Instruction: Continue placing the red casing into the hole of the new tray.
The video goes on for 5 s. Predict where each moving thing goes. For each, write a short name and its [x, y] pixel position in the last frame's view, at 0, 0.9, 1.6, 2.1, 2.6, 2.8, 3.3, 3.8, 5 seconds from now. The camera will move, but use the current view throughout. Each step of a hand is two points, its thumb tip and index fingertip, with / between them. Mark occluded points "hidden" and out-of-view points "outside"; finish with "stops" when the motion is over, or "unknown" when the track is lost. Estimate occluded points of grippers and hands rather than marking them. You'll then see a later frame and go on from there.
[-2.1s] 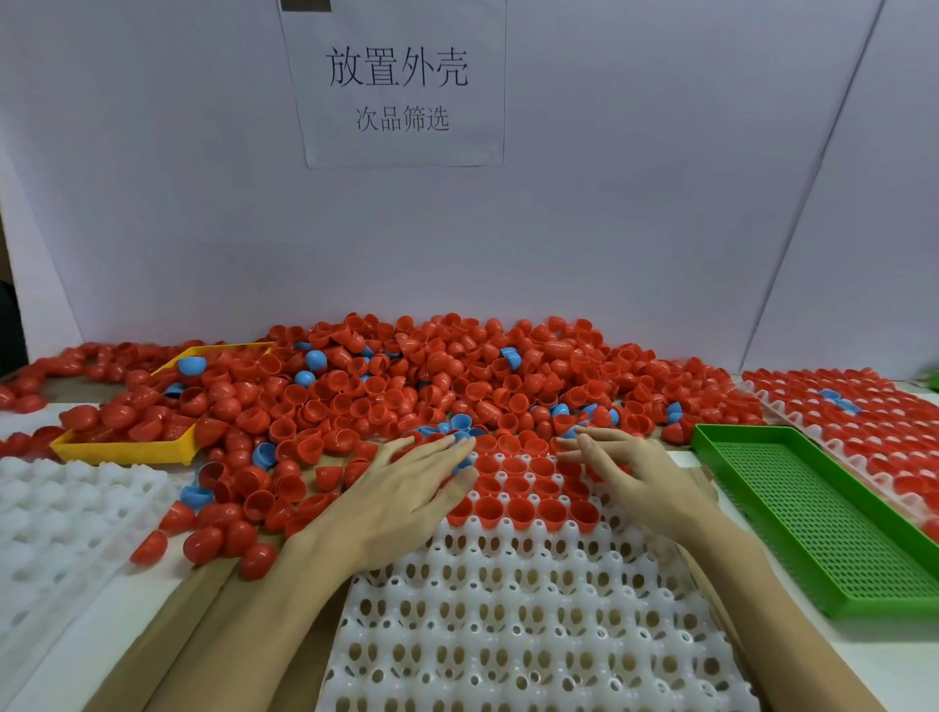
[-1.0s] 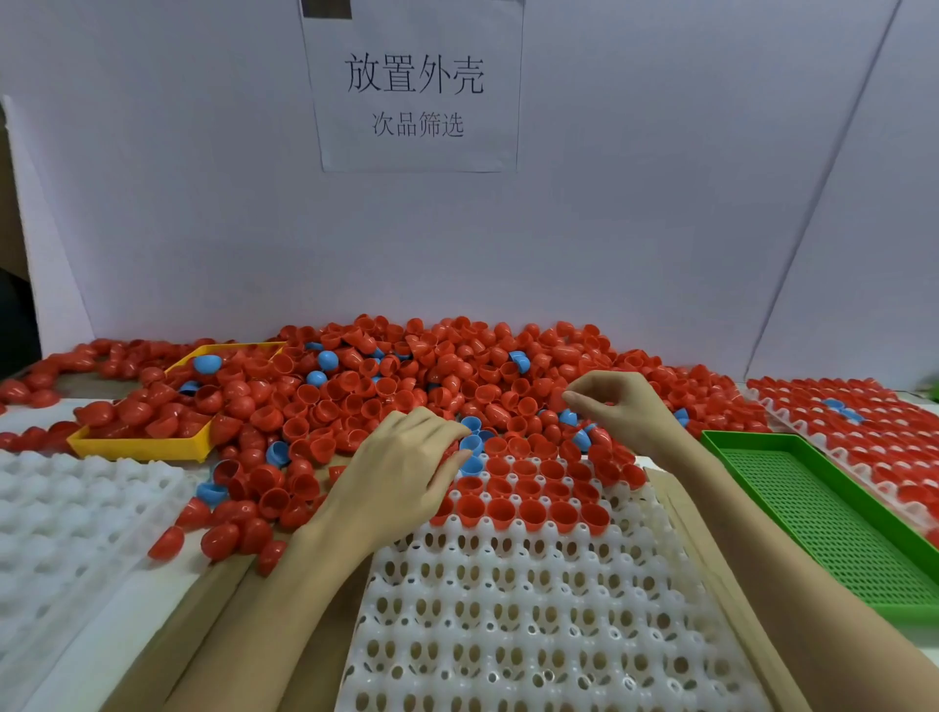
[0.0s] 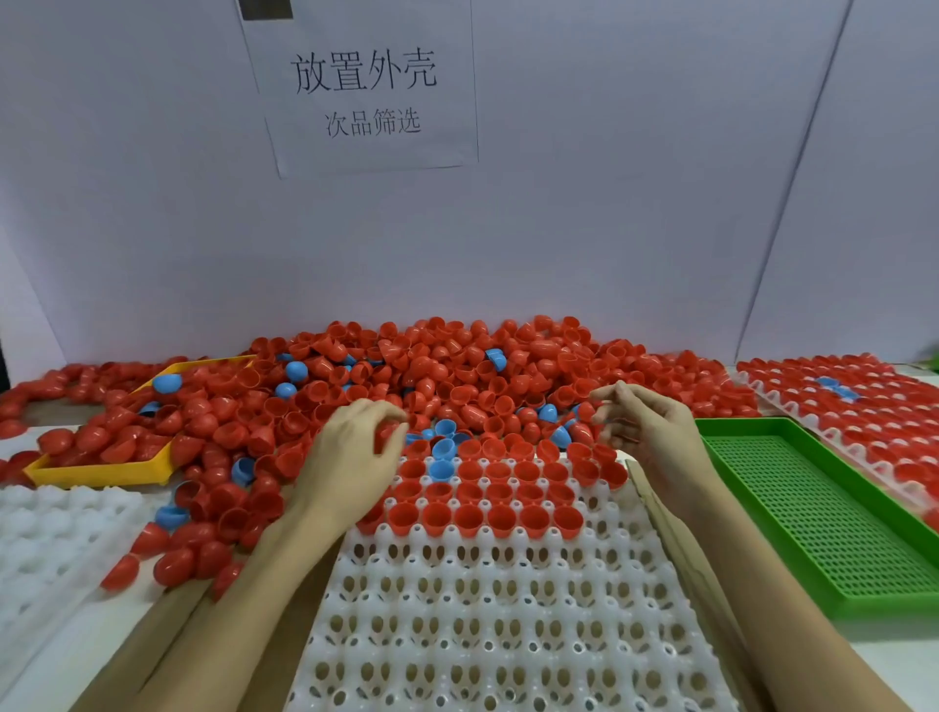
red plastic casing: hidden [519, 391] [499, 461] [597, 511] stops
blue plastic casing: [445, 429] [445, 429] [445, 429] [445, 429] [445, 429] [445, 429] [459, 423] [477, 416] [506, 473]
left hand: [399, 425]/[406, 417] [524, 393]/[532, 384] [516, 464]/[500, 454] [374, 426]/[362, 453] [418, 452]/[426, 440] [418, 454]/[428, 444] [456, 418]/[451, 449] [464, 420]/[482, 422] [492, 466]/[502, 428]
right hand: [617, 385]/[591, 399] [609, 391]/[586, 404] [506, 486]/[489, 463] [586, 499]/[593, 501] [593, 420]/[589, 451] [621, 406]/[602, 433] [638, 397]/[611, 418] [600, 398]/[578, 418] [522, 476]/[510, 471]

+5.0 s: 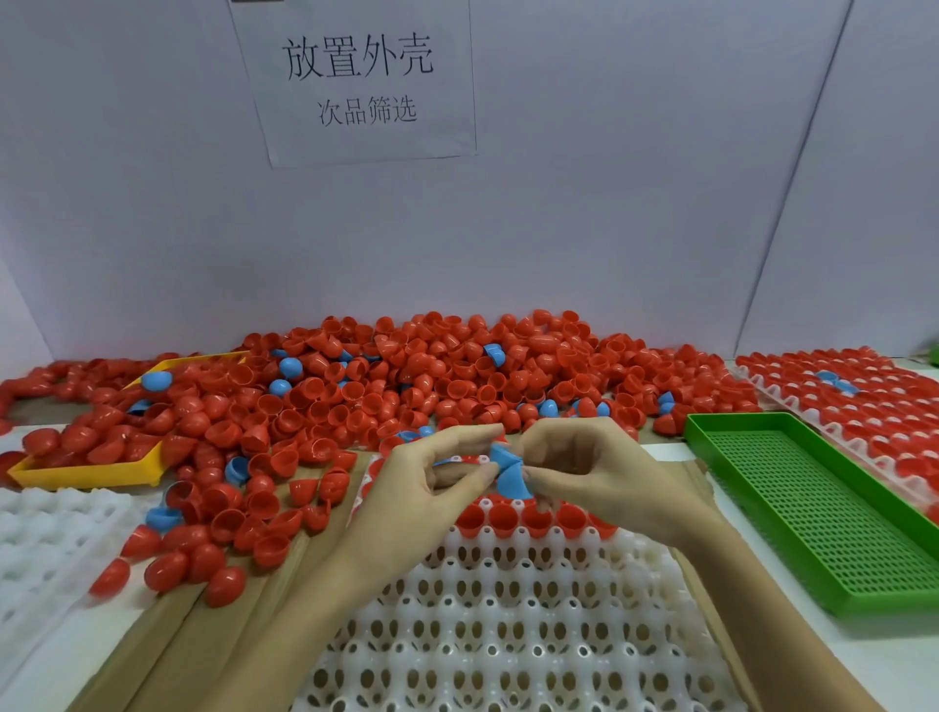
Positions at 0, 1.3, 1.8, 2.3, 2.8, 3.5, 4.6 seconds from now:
blue plastic casing: [508, 471] [629, 507] stops
red plastic casing: hidden hidden hidden [449, 353] [475, 427] [440, 447] [406, 476]
left hand: [493, 466]/[504, 426] [360, 430]/[363, 440] [433, 372]/[447, 344] [428, 371]/[448, 348] [479, 434]/[466, 397] [439, 436]/[433, 408] [410, 490]/[412, 475]
right hand: [524, 475]/[513, 470] [610, 423]/[611, 458] [589, 408]/[593, 455] [591, 408]/[593, 457] [538, 432]/[527, 407] [611, 414]/[614, 361] [536, 436]/[515, 425]

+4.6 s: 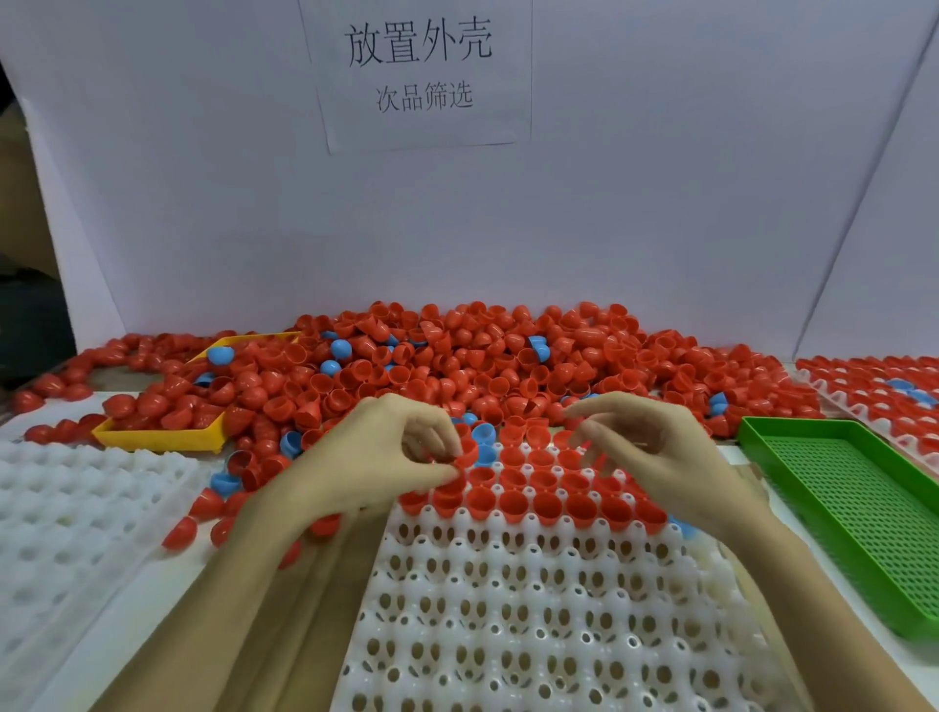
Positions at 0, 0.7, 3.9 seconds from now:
red plastic casing: [459, 458] [402, 545] [399, 552]
left hand: [460, 473]/[464, 458] [413, 551]/[408, 531] [475, 420]/[496, 417]
right hand: [588, 428]/[567, 415] [646, 415]/[622, 413] [676, 413]/[661, 400]

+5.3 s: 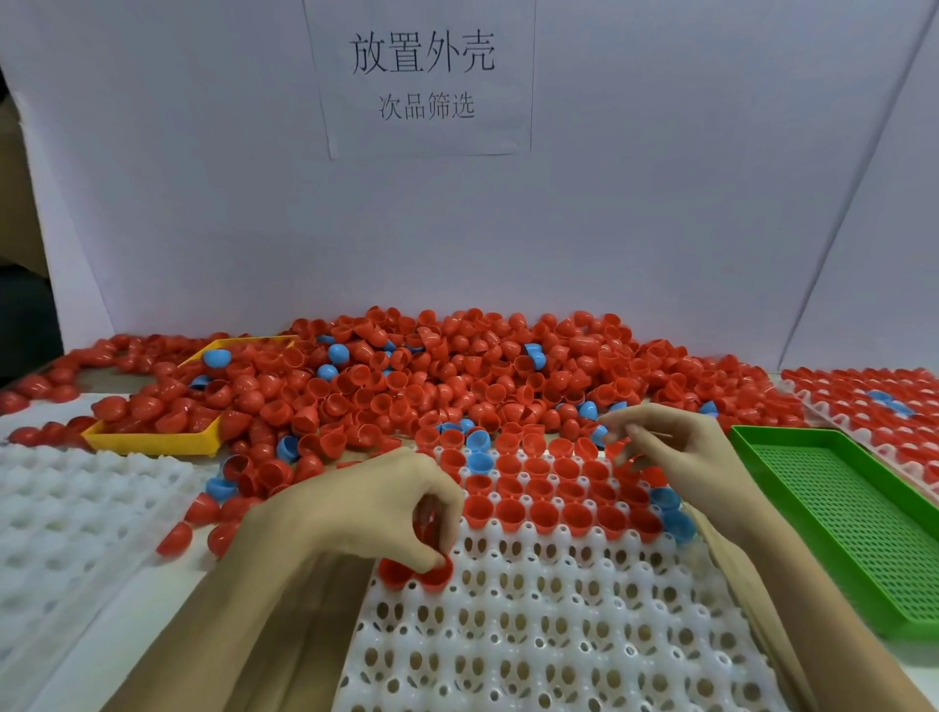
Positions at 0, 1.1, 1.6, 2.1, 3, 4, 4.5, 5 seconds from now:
red plastic casing: hidden hidden [463, 385] [547, 411] [510, 447] [476, 464] [477, 559] [474, 555]
left hand: [439, 559]/[445, 547] [446, 388]/[457, 378] [464, 394]/[472, 377] [540, 427]/[538, 390] [502, 415]/[493, 422] [478, 456]/[483, 436] [475, 555]/[481, 547] [452, 456]/[459, 430]
right hand: [631, 427]/[605, 422] [653, 425]/[626, 422] [653, 424]/[629, 421] [603, 430]/[588, 373] [543, 484]/[529, 433] [620, 463]/[582, 405] [665, 447]/[642, 396] [663, 440]/[641, 402]

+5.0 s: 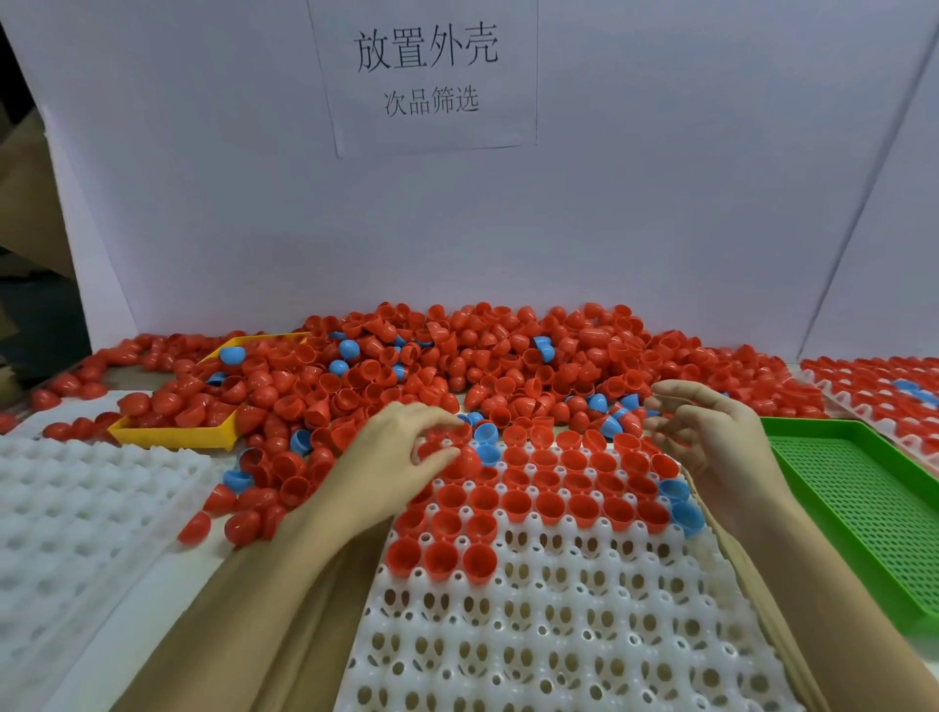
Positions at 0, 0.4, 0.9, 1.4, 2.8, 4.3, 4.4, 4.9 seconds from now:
red plastic casing: hidden hidden hidden hidden [543, 442] [522, 547] stops
left hand: [458, 448]/[466, 422] [443, 434]/[442, 416] [277, 376]/[261, 351] [421, 427]/[415, 409] [529, 458]/[528, 430] [507, 473]/[507, 478] [453, 428]/[460, 425] [423, 425]/[462, 404]
right hand: [672, 431]/[648, 393] [669, 429]/[642, 396] [664, 430]/[636, 401] [662, 433]/[634, 406] [567, 460]/[566, 427] [638, 422]/[613, 423] [643, 421]/[617, 421] [647, 424]/[622, 422]

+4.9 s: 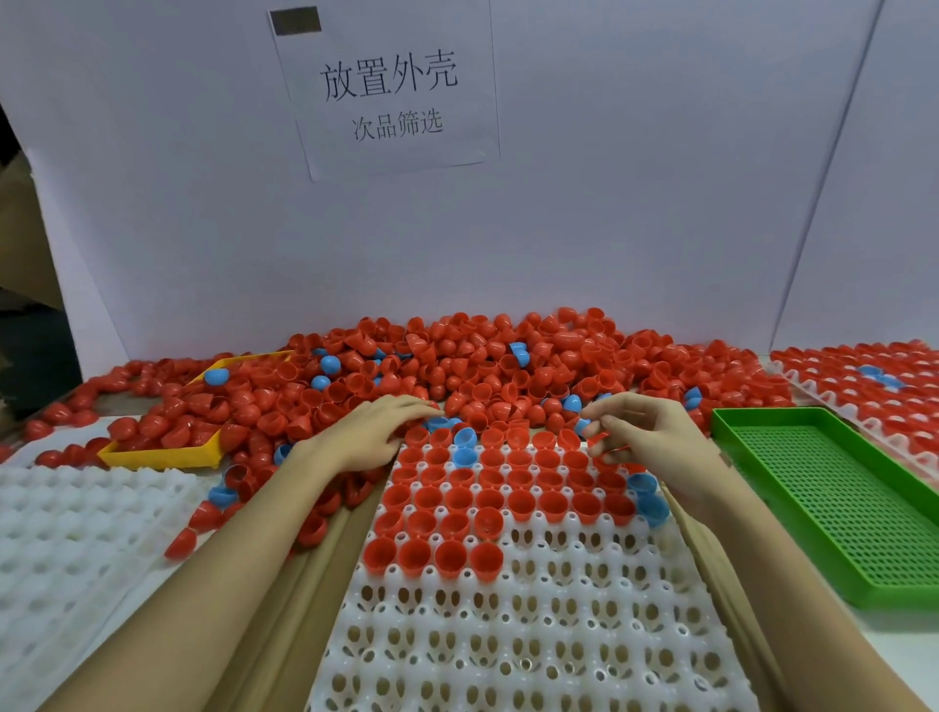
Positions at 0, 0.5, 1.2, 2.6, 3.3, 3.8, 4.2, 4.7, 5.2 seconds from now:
blue plastic casing: [440, 423] [393, 389] hidden [328, 406] stops
red plastic casing: hidden hidden hidden [507, 457] [516, 514] [527, 550] stops
left hand: [401, 434]/[439, 411] [397, 407]/[389, 379] [389, 410]/[395, 385] [522, 471]/[508, 442] [521, 518]/[521, 500] [539, 542]/[531, 538] [482, 470]/[477, 425] [491, 418]/[485, 435] [501, 413]/[525, 392]
right hand: [609, 421]/[585, 421] [611, 419]/[586, 419] [610, 419]/[585, 420] [516, 469]/[516, 460] [577, 411]/[571, 430] [586, 413]/[578, 433] [592, 413]/[585, 430] stops

